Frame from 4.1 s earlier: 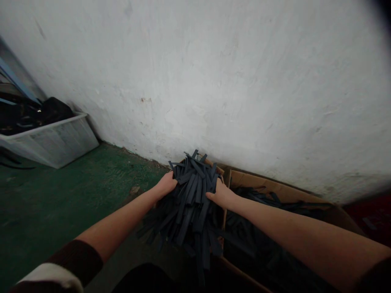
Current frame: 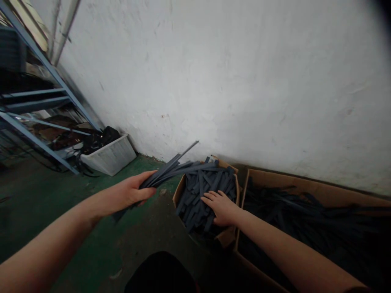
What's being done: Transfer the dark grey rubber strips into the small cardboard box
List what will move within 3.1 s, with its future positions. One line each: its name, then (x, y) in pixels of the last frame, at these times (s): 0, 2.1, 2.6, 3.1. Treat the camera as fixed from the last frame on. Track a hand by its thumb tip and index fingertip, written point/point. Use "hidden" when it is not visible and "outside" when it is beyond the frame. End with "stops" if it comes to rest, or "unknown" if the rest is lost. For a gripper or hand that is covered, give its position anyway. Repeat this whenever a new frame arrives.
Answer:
large bundle of dark grey rubber strips: hidden (317, 243) (330, 239) (333, 240)
left hand: (160, 190)/(163, 175) (298, 226)/(276, 220) (330, 230)/(301, 218) (345, 243)/(318, 232)
right hand: (212, 219)/(201, 198) (363, 241)/(382, 259) (347, 233)/(351, 240) (352, 232)/(341, 236)

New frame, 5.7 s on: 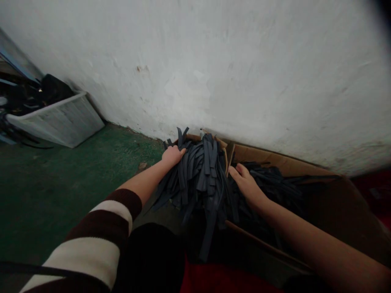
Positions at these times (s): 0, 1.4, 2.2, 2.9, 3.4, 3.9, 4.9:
left hand: (186, 150)/(179, 151) (193, 138)/(193, 142) (236, 205)/(215, 206) (188, 152)/(188, 155) (194, 139)/(189, 140) (197, 144)/(195, 147) (189, 204)/(177, 192)

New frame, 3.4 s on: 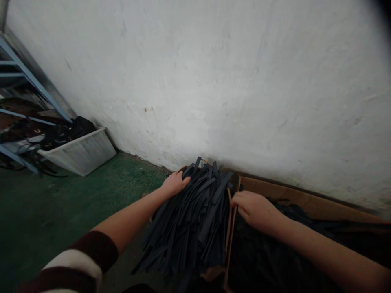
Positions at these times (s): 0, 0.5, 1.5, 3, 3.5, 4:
left hand: (189, 178)/(185, 177) (195, 181)/(193, 183) (173, 282)/(165, 252) unknown
right hand: (238, 204)/(232, 208) (204, 181)/(206, 182) (194, 214)/(197, 198) outside/(171, 279) (202, 211)/(196, 204) (203, 172)/(205, 167)

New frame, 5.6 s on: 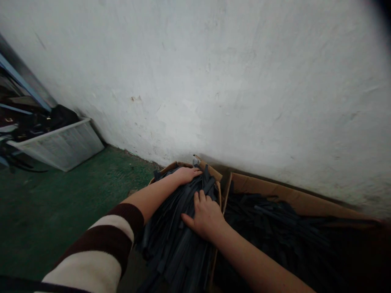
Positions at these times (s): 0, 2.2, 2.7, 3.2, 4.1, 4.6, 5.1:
a few dark grey rubber strips: hidden hidden hidden hidden outside outside (173, 264)
right hand: (182, 216)/(196, 194) (381, 275)/(376, 276) outside outside outside outside outside

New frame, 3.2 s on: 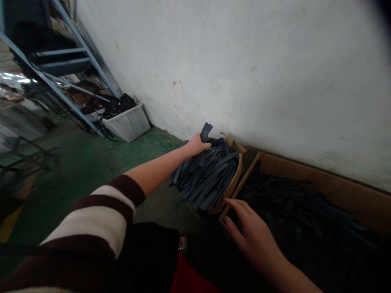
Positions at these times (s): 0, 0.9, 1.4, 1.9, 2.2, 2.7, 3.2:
a few dark grey rubber strips: hidden (182, 202) (189, 185) (197, 166) (202, 153) hidden hidden
right hand: (227, 216)/(222, 201) (184, 203)/(181, 192) (197, 198)/(194, 186) (214, 218)/(210, 201) (205, 224)/(199, 215) (184, 187)/(178, 180) (184, 170)/(189, 157)

